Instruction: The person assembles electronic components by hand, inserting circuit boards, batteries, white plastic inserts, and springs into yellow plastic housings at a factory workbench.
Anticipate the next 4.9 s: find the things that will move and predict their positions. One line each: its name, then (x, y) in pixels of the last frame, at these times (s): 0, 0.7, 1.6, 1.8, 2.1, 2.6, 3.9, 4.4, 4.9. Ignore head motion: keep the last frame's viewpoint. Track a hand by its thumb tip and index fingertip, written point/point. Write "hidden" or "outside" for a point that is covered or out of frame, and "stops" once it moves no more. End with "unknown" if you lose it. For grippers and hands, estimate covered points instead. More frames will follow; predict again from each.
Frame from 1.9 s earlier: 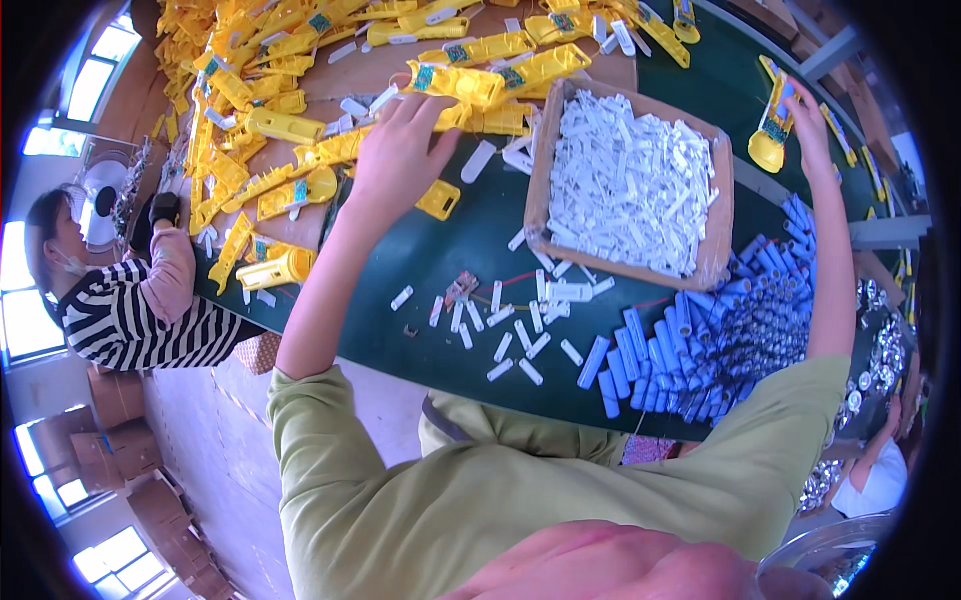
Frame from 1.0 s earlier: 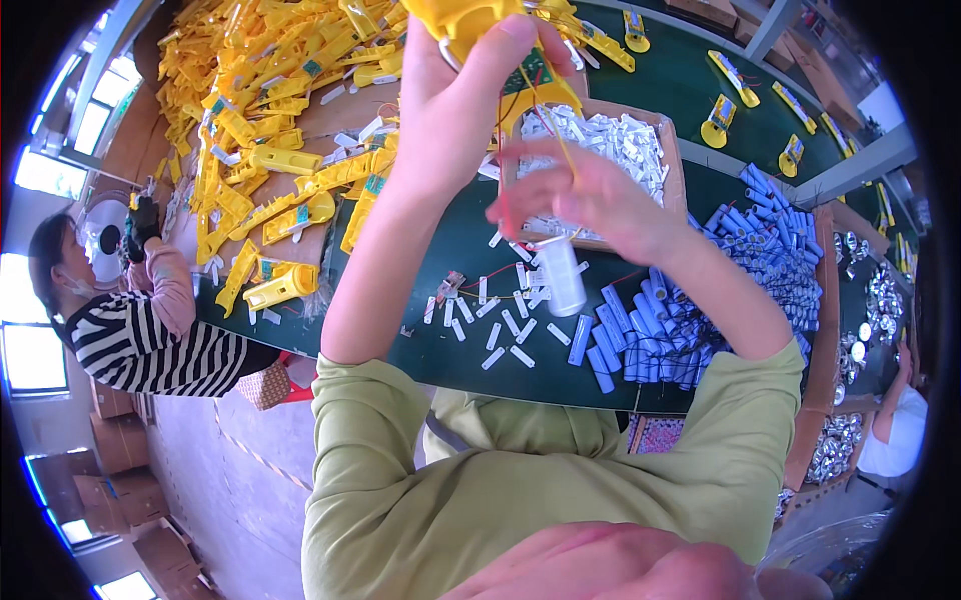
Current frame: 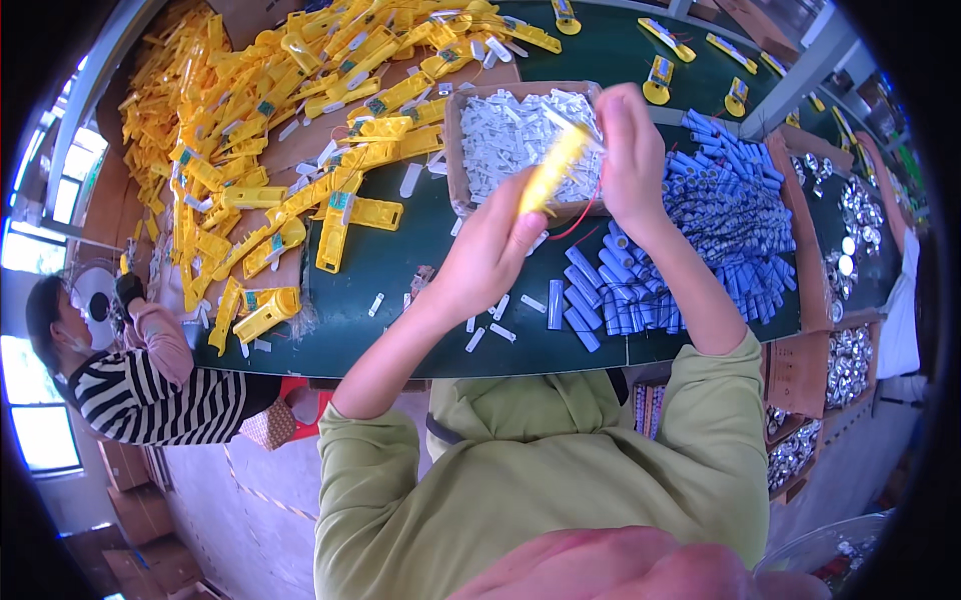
yellow plastic housing with circuit board: (553, 168) (534, 193) (521, 168) (526, 166) (525, 162) (512, 180) (488, 214) (472, 218) (472, 215)
blue cylindrical battery with wires: hidden hidden hidden hidden hidden hidden (494, 213) (514, 267) (521, 274)
left hand: (542, 217)/(541, 178) (507, 215)/(524, 181) (525, 199)/(517, 164) (525, 201)/(521, 165) (524, 191)/(528, 166) (513, 206)/(516, 173) (504, 257)/(490, 208) (479, 246)/(472, 204) (485, 239)/(473, 202)
right hand: (602, 103)/(582, 114) (582, 202)/(574, 197) (528, 219)/(538, 220) (533, 222)/(541, 215) (539, 234)/(542, 211) (620, 162)/(623, 148) (496, 192)/(491, 178) (493, 261)/(499, 247) (499, 264)/(500, 255)

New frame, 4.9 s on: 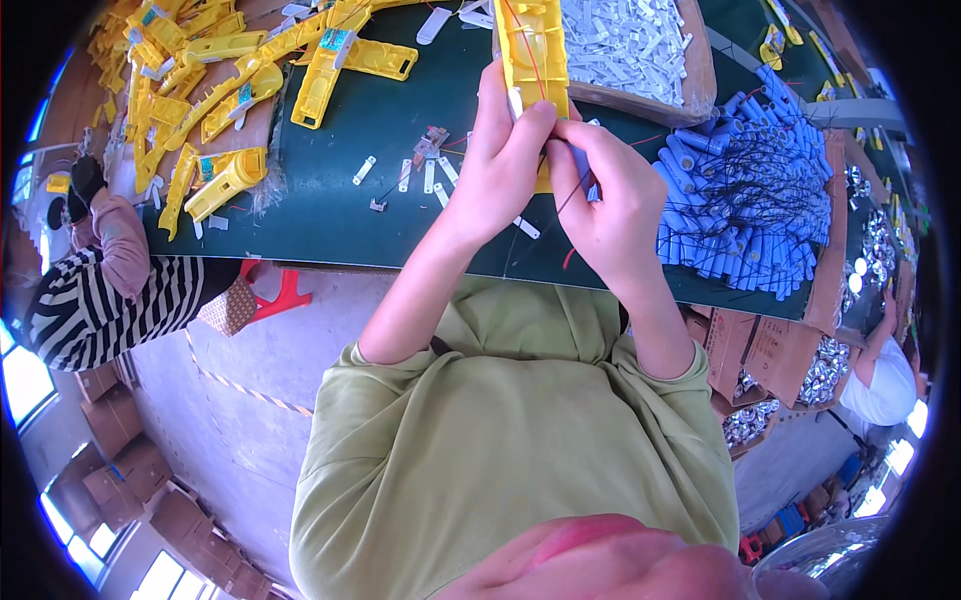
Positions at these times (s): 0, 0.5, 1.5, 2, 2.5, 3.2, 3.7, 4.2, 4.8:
yellow plastic housing with circuit board: (535, 75) (555, 98) (529, 88) (495, 89) (515, 87) (500, 91) (541, 119) (549, 137) (627, 67)
blue cylindrical battery with wires: (586, 168) (612, 127) (544, 80) (496, 69) (516, 70) (503, 76) (559, 132) (561, 138) (635, 45)
small white plastic insert: hidden hidden hidden hidden hidden outside (587, 53) (576, 64) outside
left hand: (545, 110)/(533, 61) (554, 128)/(553, 68) (550, 128)/(543, 84) (497, 121)/(507, 71) (517, 105)/(521, 66) (499, 116)/(502, 64) (535, 179)/(535, 89) (536, 189)/(547, 115) (578, 105)/(545, 28)
right hand: (558, 147)/(564, 136) (595, 100)/(602, 66) (555, 45)/(560, 24) (740, 57)/(729, 40) (780, 74)/(778, 66) outside (613, 66)/(609, 42) (596, 72)/(601, 56) (650, 39)/outside

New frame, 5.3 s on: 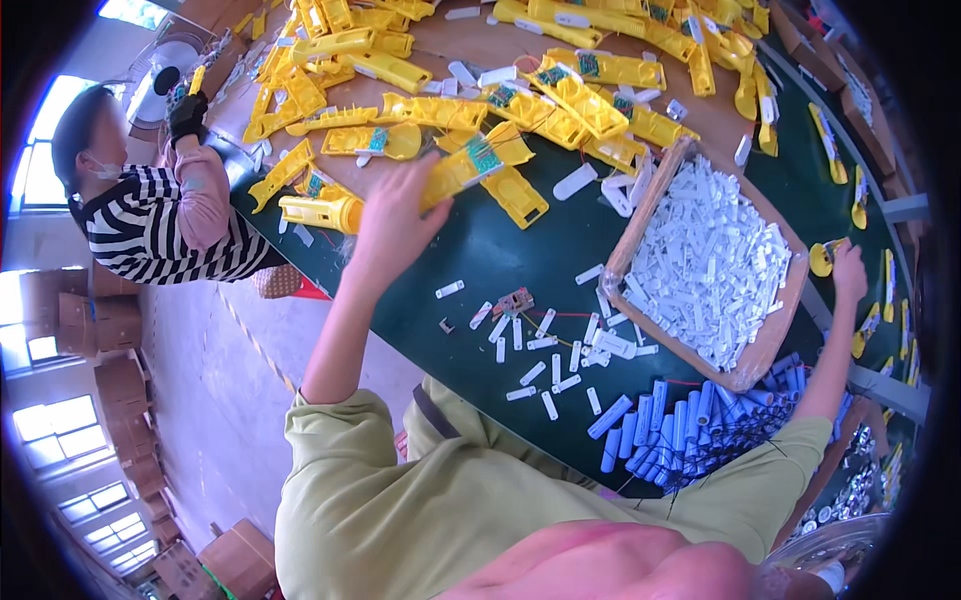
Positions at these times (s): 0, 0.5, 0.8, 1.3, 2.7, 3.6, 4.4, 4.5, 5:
yellow plastic housing with circuit board: (826, 256) (850, 343) stops
yellow plastic housing with circuit board: (468, 165) (475, 216) (426, 249) (428, 235) (640, 333) (615, 267) (644, 300) (644, 309) (661, 357)
blue cylindrical battery with wires: (804, 344) (858, 348) stops
blue cylindrical battery with wires: hidden hidden hidden hidden hidden hidden (761, 380) (778, 386) (666, 405)
left hand: (452, 204)/(441, 158) (398, 235)/(385, 147) (405, 357)/(452, 183) (422, 321)/(451, 211) (607, 356)/(641, 311) (593, 285)/(619, 254) (620, 337)/(655, 290) (622, 348)/(656, 296) (621, 403)/(666, 348)
right hand: (853, 242)/(860, 250) (552, 260)/(545, 185) (522, 345)/(515, 311) (670, 504)/(677, 420) (643, 396)/(666, 367) (601, 330)/(609, 339) (748, 381)/(759, 375) (770, 393)/(784, 377) (689, 390)/(700, 379)

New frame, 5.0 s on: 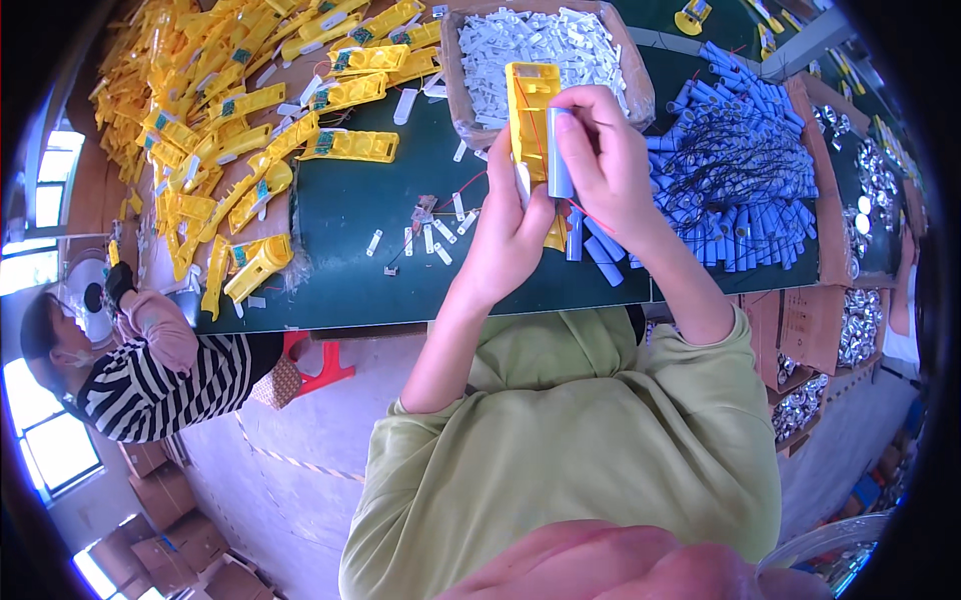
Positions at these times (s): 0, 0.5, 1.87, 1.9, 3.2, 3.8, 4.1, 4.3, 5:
yellow plastic housing with circuit board: (533, 138) (528, 145) (511, 150) (511, 150) (488, 164) (527, 176) (530, 181) (539, 143) outside
yellow plastic housing with circuit board: (368, 58) (368, 58) (368, 58) (368, 58) (368, 58) (368, 58) (368, 58) (368, 58) (391, 71)
blue cylindrical battery with wires: (559, 151) (547, 149) (524, 148) (524, 144) (480, 142) (530, 177) (532, 170) (537, 131) outside
small white plastic insert: hidden hidden hidden hidden (532, 31) (540, 114) (532, 107) (536, 73) hidden
left hand: (537, 193)/(523, 125) (539, 195)/(522, 136) (520, 189)/(503, 137) (522, 189)/(505, 137) (490, 191)/(479, 142) (527, 230)/(505, 160) (526, 221)/(513, 159) (539, 183)/(514, 116) (373, 84)/(391, 47)
right hand: (558, 122)/(558, 110) (544, 122)/(547, 112) (519, 121)/(527, 120) (521, 118)/(530, 116) (546, 42)/(544, 35) (562, 116)/(562, 99) (546, 112)/(549, 96) (557, 123)/(540, 69) outside

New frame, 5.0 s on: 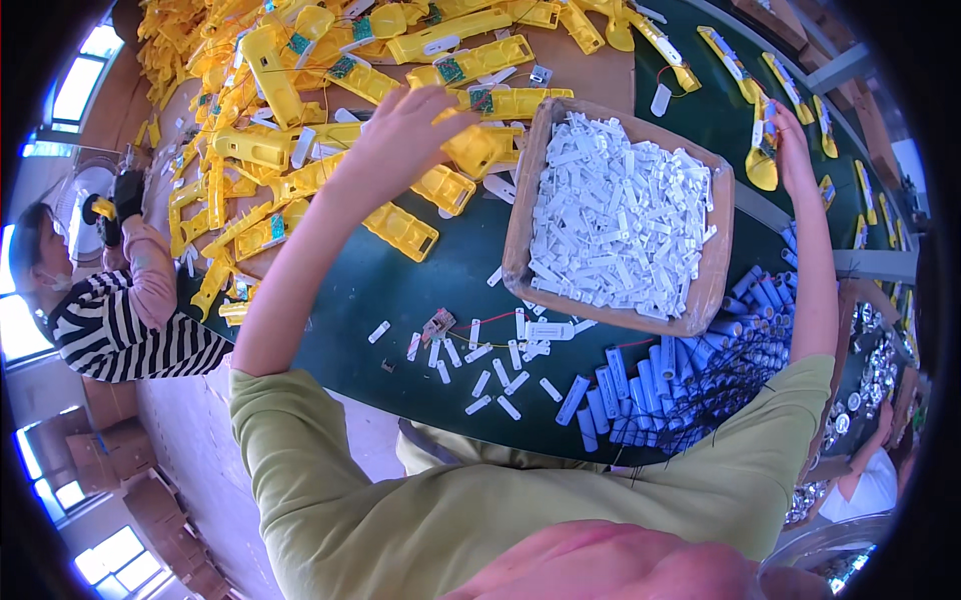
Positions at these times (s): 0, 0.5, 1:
yellow plastic housing with circuit board: (463, 139) (438, 75) (189, 277)
blue cylindrical battery with wires: (769, 127) (781, 163) (800, 340)
left hand: (436, 144)/(473, 109) (486, 81)/(475, 24) (262, 126)/(222, 53)
right hand: (772, 112)/(767, 100) (684, 154)/(672, 96) (602, 419)/(586, 360)

